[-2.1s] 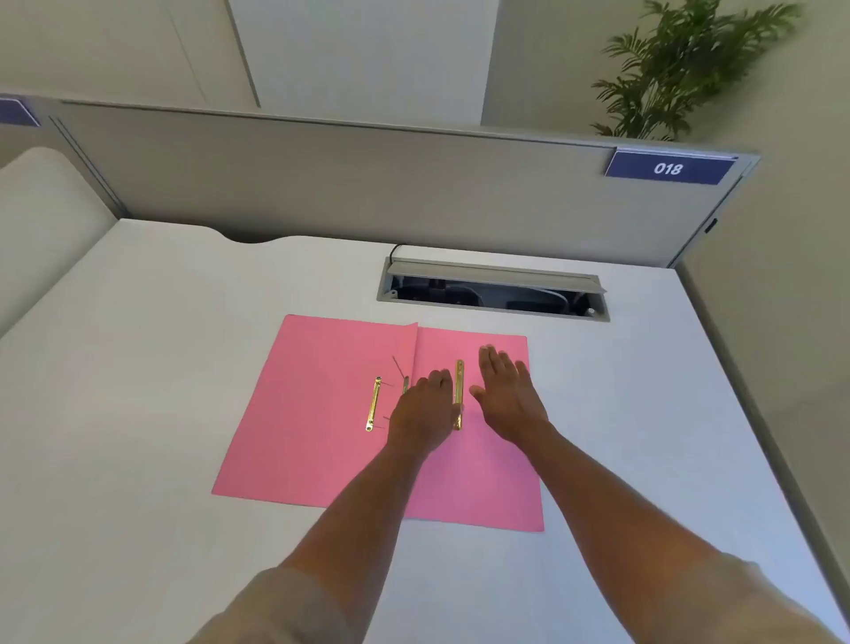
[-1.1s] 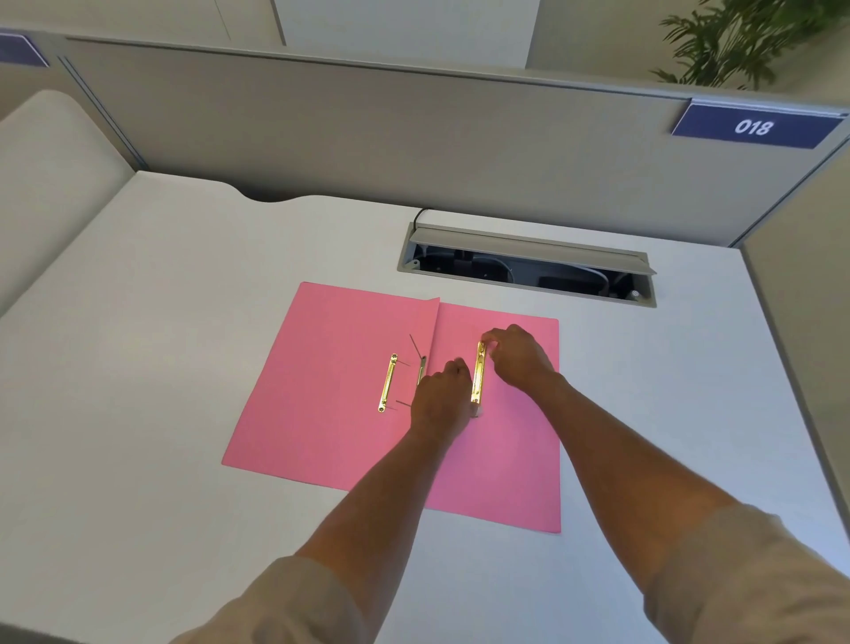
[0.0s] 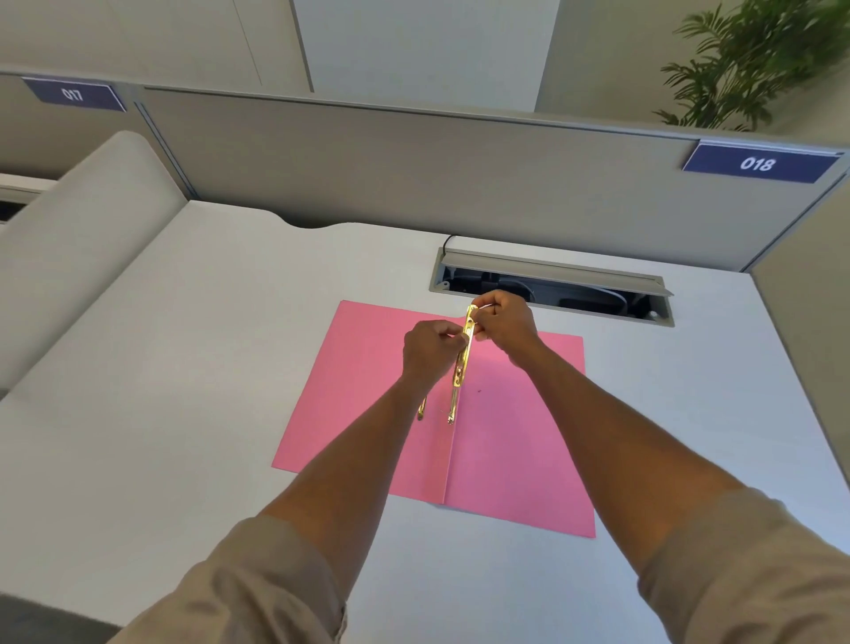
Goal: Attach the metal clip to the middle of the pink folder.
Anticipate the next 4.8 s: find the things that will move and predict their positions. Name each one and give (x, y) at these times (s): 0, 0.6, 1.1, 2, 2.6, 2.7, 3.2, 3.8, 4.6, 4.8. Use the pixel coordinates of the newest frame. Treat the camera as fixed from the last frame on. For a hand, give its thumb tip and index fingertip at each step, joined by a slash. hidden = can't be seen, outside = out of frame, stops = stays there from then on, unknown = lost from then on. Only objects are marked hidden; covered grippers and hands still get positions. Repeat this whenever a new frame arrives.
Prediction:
gold metal clip bar: (464, 347) (435, 368) (434, 370) (438, 374) (439, 375) (438, 374) (439, 375) (442, 382) (451, 396) (453, 396)
left hand: (460, 337)/(460, 336) (430, 367)/(434, 370) (431, 370)/(436, 371) (435, 373)/(438, 373) (437, 371)/(439, 372) (437, 370)/(439, 372) (439, 372)/(439, 374) (441, 383)/(442, 381) (454, 393)/(444, 394) (454, 393)/(444, 391)
right hand: (477, 315)/(476, 310) (454, 362)/(448, 358) (451, 362)/(446, 363) (458, 385)/(452, 377) (446, 408)/(436, 407) (445, 405)/(435, 405) (444, 409)/(433, 407) (454, 398)/(445, 399) (459, 406)/(463, 411) (465, 400)/(466, 398)

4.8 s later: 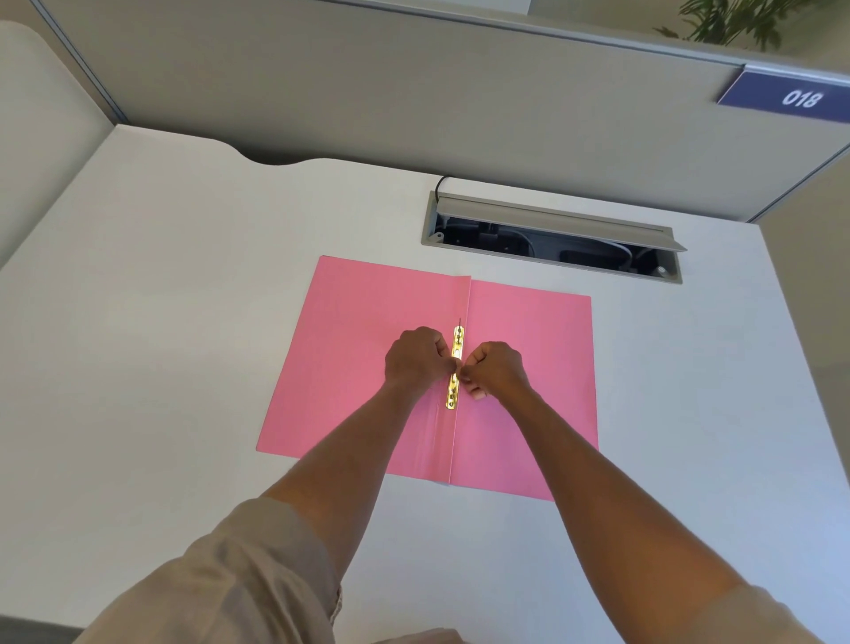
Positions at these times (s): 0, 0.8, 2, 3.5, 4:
left hand: (456, 364)/(445, 362) (455, 359)/(453, 339) (450, 356)/(454, 339) stops
right hand: (467, 371)/(469, 369) (470, 326)/(466, 328) (473, 322)/(465, 325) (452, 390)/(460, 394) (469, 408)/(453, 409)

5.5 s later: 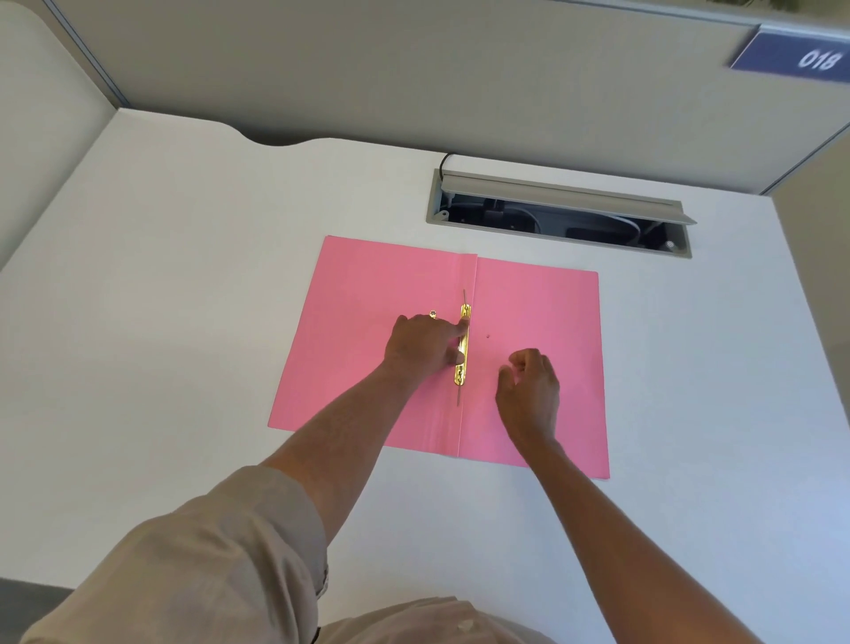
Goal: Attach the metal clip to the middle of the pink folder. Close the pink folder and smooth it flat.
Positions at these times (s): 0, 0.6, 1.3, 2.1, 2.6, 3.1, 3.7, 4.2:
pink folder: (452, 349) (452, 349) (452, 349) (450, 352) (462, 359) (521, 367) (552, 365) (533, 362)
left hand: (460, 351)/(466, 320) (458, 348)/(463, 315) (343, 322)/(314, 298) (302, 296)/(301, 306) (331, 254)/(343, 270) (501, 250)/(520, 241) (629, 327)/(614, 335) (609, 365)/(606, 366)
right hand: (508, 372)/(511, 365) (510, 358)/(535, 326) (511, 357)/(535, 327) (511, 358)/(535, 327) (511, 357)/(536, 326) (511, 357)/(535, 325) (616, 372)/(632, 343) (628, 377)/(646, 348)

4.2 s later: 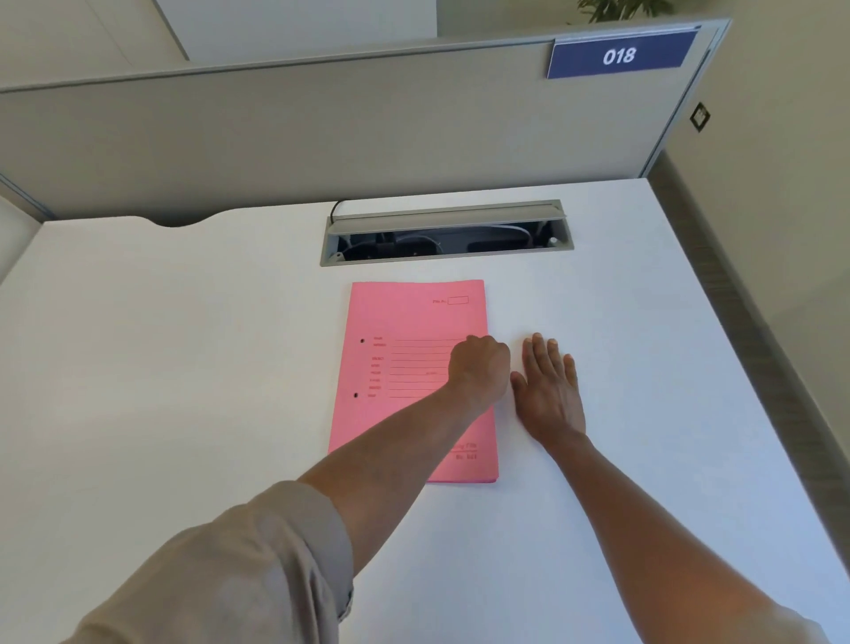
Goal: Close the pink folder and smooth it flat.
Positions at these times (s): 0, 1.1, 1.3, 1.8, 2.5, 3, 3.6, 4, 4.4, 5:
pink folder: (416, 377) (398, 375) (398, 375) (400, 376) (368, 379) (278, 371) (245, 308) (247, 292) stops
left hand: (487, 365)/(488, 367) (419, 376)/(420, 373) (385, 373)/(385, 355) (343, 384)/(348, 344) (299, 377)/(311, 341) (209, 373)/(222, 343) (185, 305)/(191, 285) (189, 289)/(191, 270) (199, 291)/(200, 271) (230, 279)/(228, 257)
right hand: (521, 374)/(535, 342) (477, 376)/(496, 348) (462, 377)/(476, 360) (457, 378)/(469, 365) (430, 379)/(449, 358) (348, 357)/(363, 340) (304, 290)/(314, 275) (302, 280)/(312, 267) (313, 279)/(315, 269) (273, 284)/(287, 261)

